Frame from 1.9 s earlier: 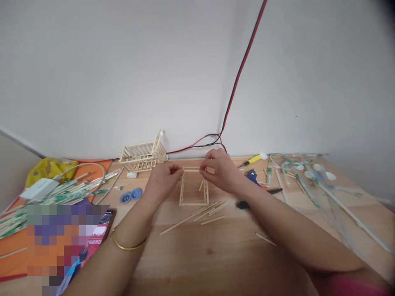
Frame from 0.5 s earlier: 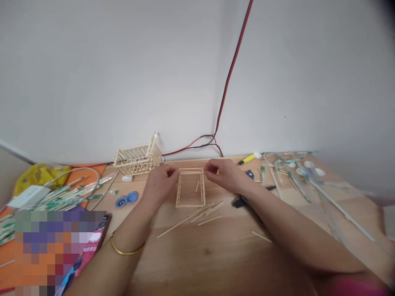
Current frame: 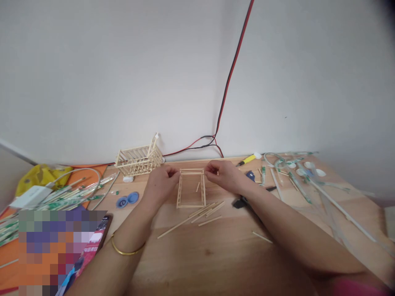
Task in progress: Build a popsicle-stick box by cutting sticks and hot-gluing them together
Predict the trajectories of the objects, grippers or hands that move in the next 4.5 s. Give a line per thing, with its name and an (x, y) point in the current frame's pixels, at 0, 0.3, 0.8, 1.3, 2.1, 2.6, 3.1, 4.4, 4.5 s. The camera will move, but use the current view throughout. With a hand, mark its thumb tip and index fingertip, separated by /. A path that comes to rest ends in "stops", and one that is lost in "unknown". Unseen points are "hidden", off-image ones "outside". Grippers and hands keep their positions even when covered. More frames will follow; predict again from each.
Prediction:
right hand: (209, 174)/(208, 177) (213, 169)/(209, 173) (193, 174)/(194, 176) (196, 175)/(196, 176) (195, 177)/(199, 179) (189, 180)/(193, 182) (193, 176)/(197, 178) (196, 169)/(196, 169) (206, 164)/(204, 165)

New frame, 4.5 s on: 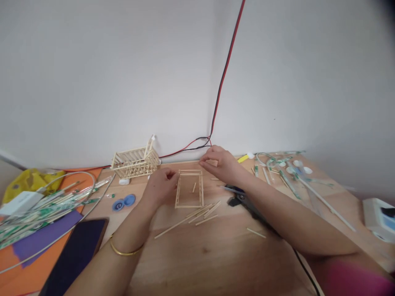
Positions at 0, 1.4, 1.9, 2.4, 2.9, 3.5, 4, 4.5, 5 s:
blue hot glue gun: hidden hidden (250, 188) (263, 178) (228, 183) (203, 177) (202, 176) (202, 177) (209, 171)
left hand: (179, 174)/(177, 183) (179, 174)/(179, 179) (183, 184)/(178, 175) (183, 186)/(182, 173) (180, 178)/(181, 172) (177, 179)/(177, 180) (177, 180)/(177, 180) (178, 181)/(178, 180) (179, 181)/(179, 175)
right hand: (201, 164)/(200, 165) (212, 173)/(213, 176) (264, 192)/(262, 191) (268, 188)/(265, 176) (222, 194)/(217, 191) (200, 185)/(207, 194) (198, 184)/(201, 189) (199, 185)/(205, 192) (204, 179)/(203, 182)

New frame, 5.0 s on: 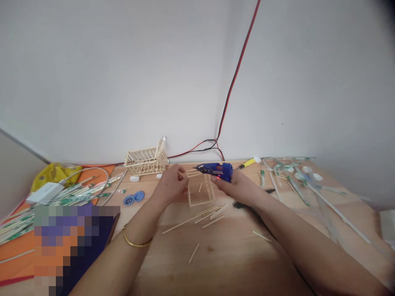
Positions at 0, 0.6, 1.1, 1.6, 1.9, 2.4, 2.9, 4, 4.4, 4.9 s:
blue hot glue gun: (217, 171) (229, 173) (238, 174) (228, 173) (223, 173) (226, 171) hidden (257, 232) (257, 241) (252, 245)
left hand: (187, 179)/(186, 174) (186, 178)/(190, 175) (188, 178)/(188, 173) (192, 180)/(189, 171) (189, 180)/(188, 172) (188, 178)/(187, 173) (190, 178)/(189, 180) (190, 204)/(188, 209) (175, 224)/(175, 229) (202, 230)/(200, 233)
right hand: (212, 179)/(210, 182) (223, 182)/(227, 190) (233, 183)/(237, 192) unknown

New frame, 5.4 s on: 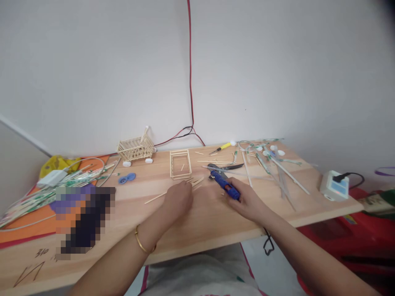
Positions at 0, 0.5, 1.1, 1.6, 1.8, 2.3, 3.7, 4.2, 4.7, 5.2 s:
blue hot glue gun: (226, 185) (212, 161) (209, 164) (208, 165) (208, 165) (208, 166) (205, 175) (202, 185) (214, 199) (216, 204)
short wooden stick: hidden (177, 157) (177, 160) (176, 160) (176, 161) (176, 160) (167, 159) (165, 159) (178, 160) (185, 162)
left hand: (187, 192)/(189, 194) (171, 160)/(172, 159) (167, 162)/(170, 162) (167, 163)/(170, 162) (167, 163)/(170, 163) (166, 162)/(170, 164) (171, 161)/(168, 164) (170, 161)/(166, 164) (173, 163)/(173, 165) (181, 165)/(181, 167)
right hand: (227, 196)/(223, 189) (208, 161)/(207, 173) (204, 164)/(207, 177) (203, 164)/(210, 178) (202, 165)/(208, 179) (203, 166)/(206, 178) (200, 179)/(193, 171) (201, 196)/(204, 186) (220, 209)/(216, 195) (190, 162)/(188, 164)

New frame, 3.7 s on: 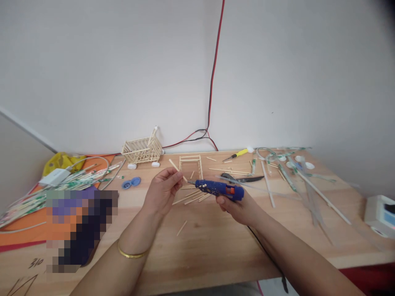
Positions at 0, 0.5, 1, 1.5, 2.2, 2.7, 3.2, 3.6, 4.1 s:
blue hot glue gun: (220, 190) (215, 201) (228, 217) (230, 223) stops
short wooden stick: (178, 170) (175, 169) (189, 169) (198, 173) (188, 163) stops
left hand: (183, 173)/(178, 176) (181, 173)/(176, 175) (184, 173)/(183, 175) (194, 176)/(193, 178) (173, 161)/(174, 161) (179, 163)/(179, 165) stops
right hand: (217, 198)/(207, 186) (216, 218)/(220, 205) (237, 234)/(232, 216) (204, 175)/(202, 176) (196, 161)/(196, 162) (194, 162)/(194, 164) (194, 162)/(194, 164) (193, 162)/(193, 163) (199, 162)/(197, 162)

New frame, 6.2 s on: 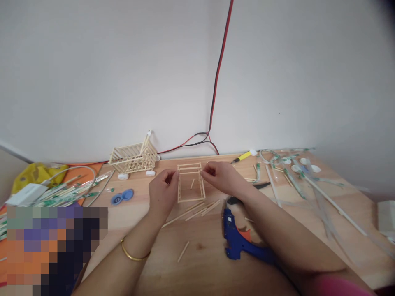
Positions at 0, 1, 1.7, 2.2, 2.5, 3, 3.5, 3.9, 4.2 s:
blue hot glue gun: (236, 240) (241, 244) (266, 241) (255, 222) (249, 213) (246, 215) (241, 214) (237, 232) (235, 232)
short wooden stick: hidden hidden (208, 211) (189, 194) (193, 209) (197, 212) (196, 213) (182, 204) (182, 204)
left hand: (178, 174)/(178, 175) (188, 223)/(188, 225) (205, 224)/(205, 218) (184, 205)/(185, 201) (196, 216)/(195, 203) (199, 220)/(199, 208) (198, 222)/(198, 210) (187, 209)/(184, 211) (187, 210)/(184, 210)
right hand: (203, 172)/(207, 178) (255, 257)/(252, 247) (254, 250)/(245, 230) unknown

